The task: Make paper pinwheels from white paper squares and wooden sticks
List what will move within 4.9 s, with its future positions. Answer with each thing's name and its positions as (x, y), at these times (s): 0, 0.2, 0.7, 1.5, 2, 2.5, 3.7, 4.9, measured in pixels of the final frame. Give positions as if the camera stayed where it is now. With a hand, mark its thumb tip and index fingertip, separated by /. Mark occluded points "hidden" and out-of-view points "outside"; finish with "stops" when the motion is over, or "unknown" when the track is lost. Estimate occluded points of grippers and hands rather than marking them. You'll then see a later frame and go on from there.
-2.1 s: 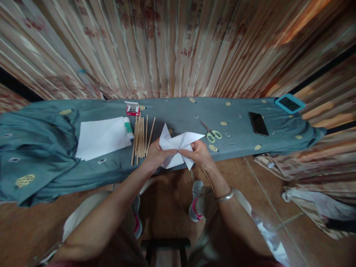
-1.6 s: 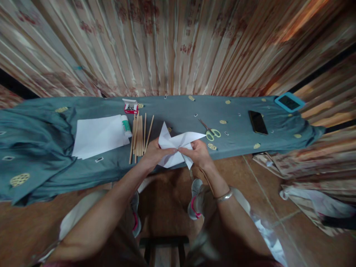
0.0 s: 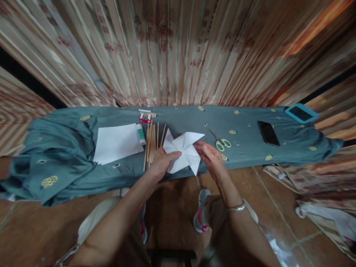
white paper pinwheel: (183, 152) (179, 150) (112, 126) (108, 125) (109, 125) (110, 125) (131, 126) (133, 125)
metal thumbtack: hidden hidden hidden hidden hidden hidden (167, 133) (166, 123)
left hand: (184, 153)/(178, 148) (180, 153)/(174, 145) (114, 127)/(106, 121) (109, 126)/(102, 120) (110, 126)/(104, 123) (111, 126)/(105, 122) (132, 128)/(126, 123) (135, 126)/(127, 124)
right hand: (201, 146)/(197, 144) (200, 146)/(197, 144) (158, 127)/(153, 128) (141, 121)/(143, 116) (144, 118)/(145, 119) (142, 121)/(143, 119) (164, 127)/(167, 131) (169, 123)/(165, 121)

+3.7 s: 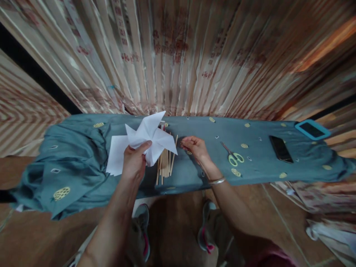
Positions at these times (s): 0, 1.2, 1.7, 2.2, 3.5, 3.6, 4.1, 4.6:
white paper pinwheel: (151, 139) (153, 138) (158, 139) (174, 143) (196, 149) stops
metal thumbtack: (182, 145) (179, 133) (182, 146) (197, 154) stops
left hand: (153, 142)/(146, 135) (155, 140)/(147, 137) (161, 140)/(152, 136) (177, 145)/(169, 142) (199, 151)/(192, 143) stops
right hand: (180, 140)/(181, 142) (181, 133)/(177, 132) (183, 148)/(181, 146) (198, 156)/(195, 156) (199, 153)/(200, 152) stops

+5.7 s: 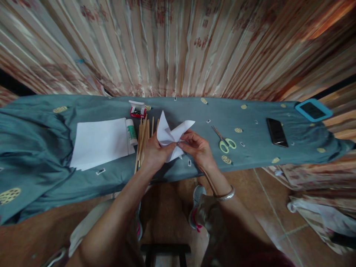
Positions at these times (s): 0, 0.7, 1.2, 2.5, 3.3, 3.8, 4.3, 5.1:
left hand: (175, 143)/(172, 135) (178, 144)/(173, 133) (177, 145)/(172, 133) (175, 144)/(168, 132) (172, 142)/(166, 132) (173, 143)/(165, 129) unknown
right hand: (178, 146)/(182, 142) (179, 145)/(185, 129) (179, 147)/(183, 133) (177, 146)/(181, 135) (176, 143)/(180, 133) (176, 144)/(180, 136) (176, 143)/(182, 135) (175, 146)/(179, 138)

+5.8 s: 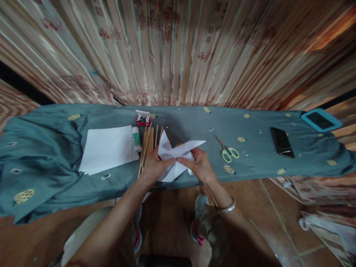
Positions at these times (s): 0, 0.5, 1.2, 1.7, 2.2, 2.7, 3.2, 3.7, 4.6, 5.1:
white paper pinwheel: (175, 156) (201, 145) (206, 147) (192, 161) (199, 171) (203, 184) (203, 182) (200, 178) stops
wooden stick: (161, 136) (159, 149) (169, 142) (181, 151) (179, 164) (193, 168) (194, 166) (196, 164) (194, 163) (193, 163)
metal thumbtack: (176, 159) (203, 146) (207, 150) hidden hidden hidden hidden hidden hidden hidden
left hand: (177, 159)/(171, 144) (161, 149)/(163, 144) (171, 145)/(170, 140) (184, 158)/(180, 160) (185, 164)/(186, 162) (185, 174)/(188, 176) (187, 174)/(187, 176) (185, 176)/(183, 172) (180, 182)/(180, 175) (181, 182)/(177, 180)
right hand: (177, 159)/(180, 150) (203, 147)/(206, 143) (208, 151)/(210, 146) (200, 165)/(196, 161) (212, 176)/(205, 166) (218, 187)/(210, 170) (213, 182)/(210, 169) (212, 176)/(212, 159) stops

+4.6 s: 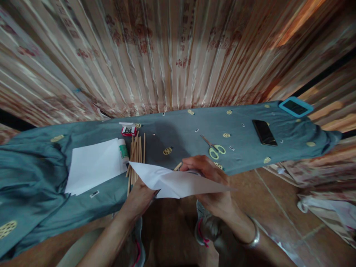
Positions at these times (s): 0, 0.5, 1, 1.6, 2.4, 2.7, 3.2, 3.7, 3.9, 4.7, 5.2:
white paper pinwheel: (175, 182) (174, 182) (173, 183) (173, 169) (173, 170) (173, 170) (172, 168) (169, 173) stops
wooden stick: (177, 168) (176, 168) (176, 169) hidden hidden hidden (153, 214) (157, 220) (159, 220) (164, 214) (163, 214)
metal thumbtack: hidden hidden hidden (174, 167) (173, 169) (173, 170) (173, 167) (170, 173) stops
left hand: (164, 188)/(164, 182) (166, 188)/(162, 187) (164, 182)/(167, 180) (169, 181)/(167, 187) (169, 181)/(165, 190) (167, 180)/(163, 191) (172, 182)/(173, 185) (169, 197)/(173, 199) (168, 198)/(172, 201) (172, 201)/(175, 195) (172, 200)/(172, 196)
right hand: (188, 178)/(184, 162) (188, 178)/(183, 164) (184, 178)/(181, 165) (175, 168)/(177, 162) (173, 171)/(174, 169) (172, 171)/(174, 170) (172, 171)/(173, 167) (167, 176)/(169, 173) (167, 176)/(169, 173) (171, 174)/(170, 171) (171, 174)/(171, 171)

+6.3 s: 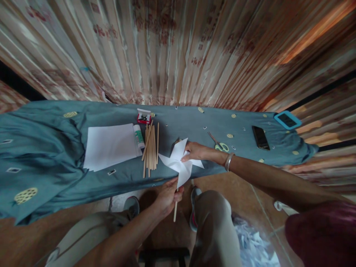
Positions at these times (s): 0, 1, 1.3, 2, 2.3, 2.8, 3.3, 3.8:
white paper pinwheel: (180, 161) (180, 161) (180, 162) (180, 158) (180, 158) (188, 155) (192, 152) (195, 153)
wooden stick: (177, 194) (176, 199) (177, 200) (180, 192) (179, 190) (179, 188) (180, 182) (184, 183)
metal thumbtack: (181, 160) (181, 160) (181, 160) (180, 158) (181, 158) (189, 154) (192, 152) (196, 152)
left hand: (185, 179)/(184, 183) (186, 177)/(185, 183) (185, 178)/(184, 184) (188, 178)/(189, 177) (186, 179)/(188, 177) (189, 173)/(190, 179) (189, 170)/(185, 185) (193, 171)/(193, 182)
right hand: (182, 162)/(181, 160) (183, 161)/(183, 161) (183, 161)/(183, 160) (182, 160)/(181, 157) (182, 159)/(181, 156) (189, 156)/(188, 156) (193, 153)/(190, 150) (196, 153)/(193, 154)

